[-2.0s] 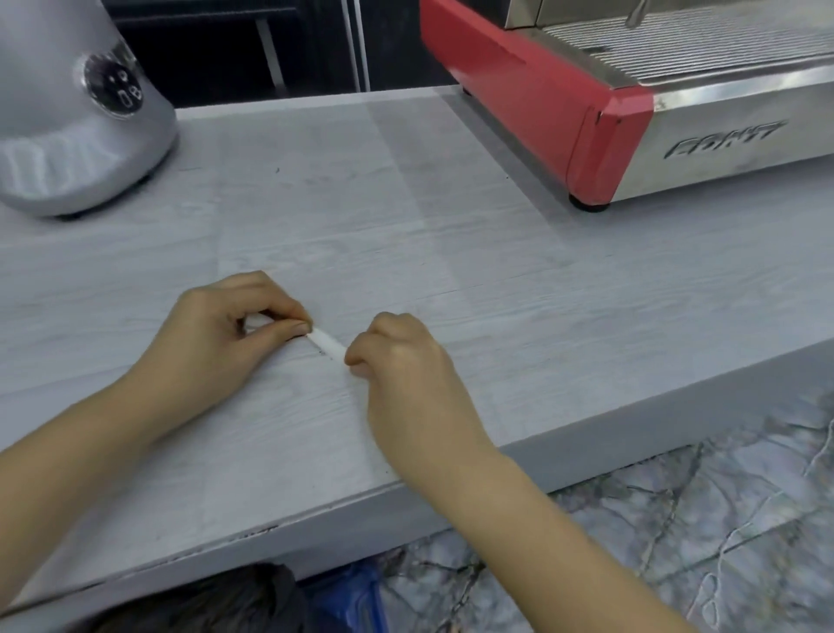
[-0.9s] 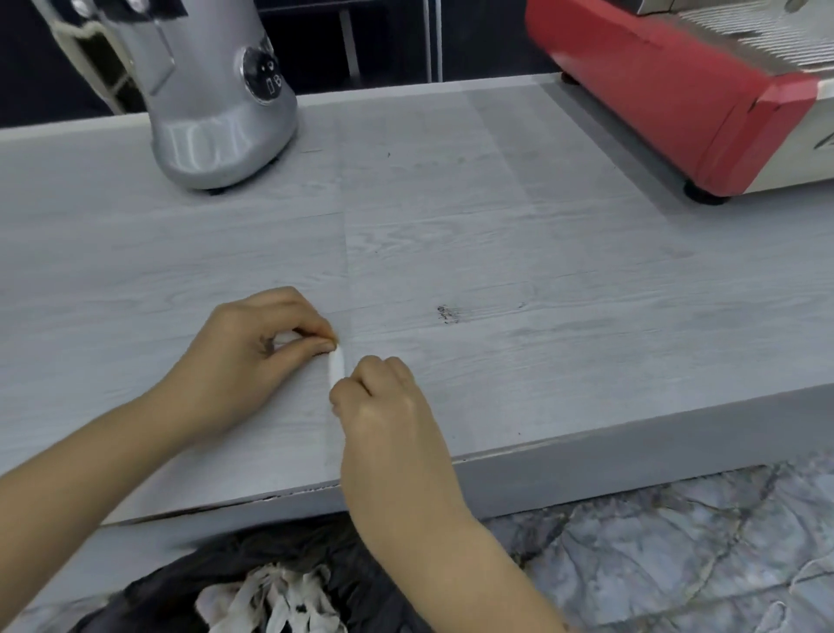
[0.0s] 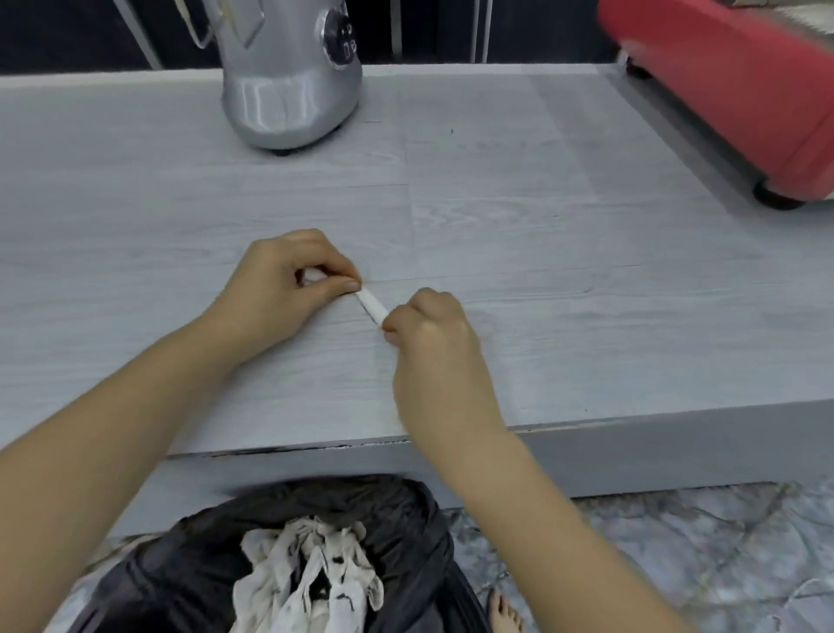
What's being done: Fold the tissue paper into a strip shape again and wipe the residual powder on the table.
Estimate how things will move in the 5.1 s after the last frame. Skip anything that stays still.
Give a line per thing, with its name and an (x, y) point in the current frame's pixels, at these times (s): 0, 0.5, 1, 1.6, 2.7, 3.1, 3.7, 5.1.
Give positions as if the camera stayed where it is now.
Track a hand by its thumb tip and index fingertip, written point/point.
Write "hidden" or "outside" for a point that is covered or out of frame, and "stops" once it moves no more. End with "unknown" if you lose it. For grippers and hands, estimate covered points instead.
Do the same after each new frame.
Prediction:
folded white tissue strip: (373, 307) (461, 303) (462, 372) (278, 300) (218, 316) (230, 459) (291, 452) (405, 170)
left hand: (356, 284)/(358, 283) (431, 284)/(433, 282) (446, 338)/(445, 339) (239, 287)/(245, 288) (180, 316)/(183, 317) (178, 468)/(189, 469) (239, 463)/(250, 463) (385, 178)/(390, 178)
right hand: (417, 349)/(397, 342) (504, 328)/(489, 324) (494, 435)/(473, 414) (328, 308)/(312, 310) (264, 307)/(248, 312) (299, 430)/(273, 443) (353, 425)/(330, 443) (432, 154)/(421, 156)

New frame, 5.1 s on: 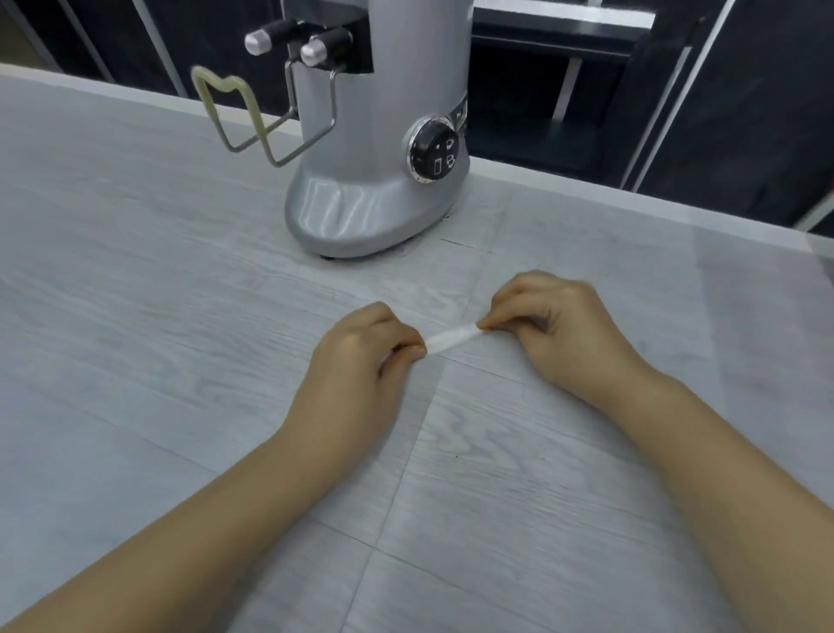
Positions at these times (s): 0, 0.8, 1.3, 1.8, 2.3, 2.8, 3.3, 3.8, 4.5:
folded white tissue strip: (452, 338) (402, 256) (479, 242) (513, 223) (529, 202) (568, 243) (504, 410) (533, 363) (617, 258)
left hand: (416, 346)/(423, 348) (379, 268)/(382, 272) (459, 251)/(462, 255) (480, 228)/(482, 231) (502, 201)/(504, 208) (533, 231)/(536, 232) (460, 383)/(466, 383) (485, 344)/(490, 345) (582, 241)/(581, 242)
right hand: (502, 320)/(482, 323) (417, 235)/(470, 204) (493, 224)/(529, 199) (536, 208)/(534, 197) (546, 191)/(544, 188) (607, 247)/(600, 246) (565, 425)/(546, 425) (590, 373)/(578, 375) (655, 265)/(654, 268)

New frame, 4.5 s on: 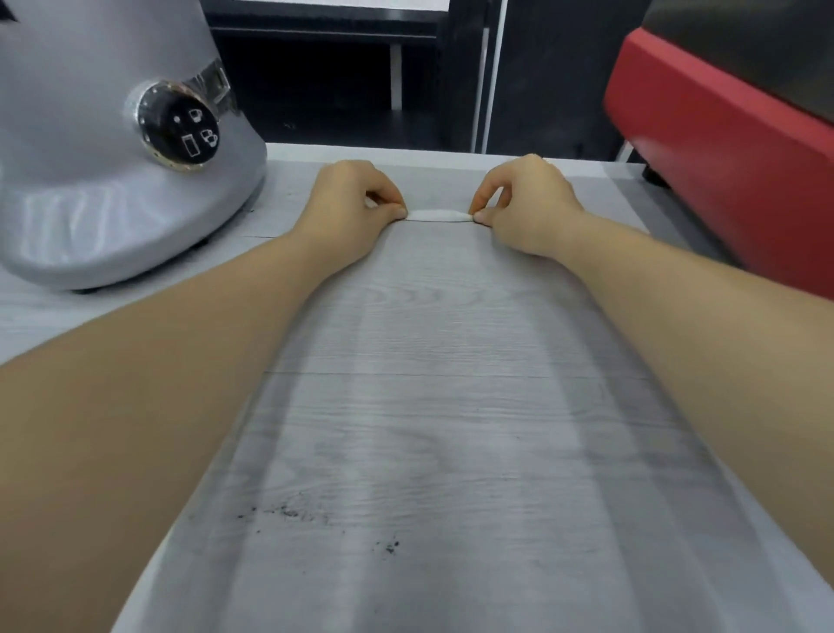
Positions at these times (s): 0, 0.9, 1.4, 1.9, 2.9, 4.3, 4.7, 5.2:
folded white tissue strip: (439, 215) outside (569, 377) (536, 632) outside hidden (47, 580) (355, 579)
left hand: (400, 205)/(400, 207) outside (506, 356)/(510, 355) (476, 543)/(484, 542) outside unknown
right hand: (476, 215)/(475, 217) outside (644, 394)/(630, 401) outside outside unknown

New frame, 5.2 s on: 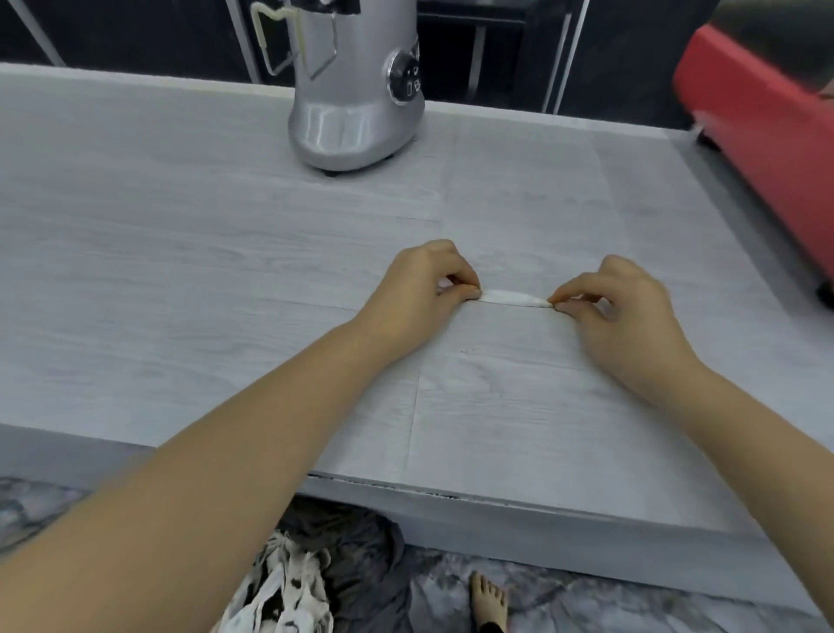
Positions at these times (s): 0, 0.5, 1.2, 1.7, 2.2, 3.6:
folded white tissue strip: (515, 299) (408, 386) (185, 425) (645, 333) (569, 362) (240, 600)
left hand: (473, 289)/(474, 290) (361, 374)/(364, 372) (128, 420)/(131, 420) (593, 310)/(595, 312) (535, 328)/(536, 325) (223, 617)/(229, 606)
right hand: (565, 303)/(551, 304) (474, 394)/(453, 395) (270, 421)/(249, 425) (712, 362)/(693, 355) (622, 399)/(604, 392) (279, 609)/(252, 601)

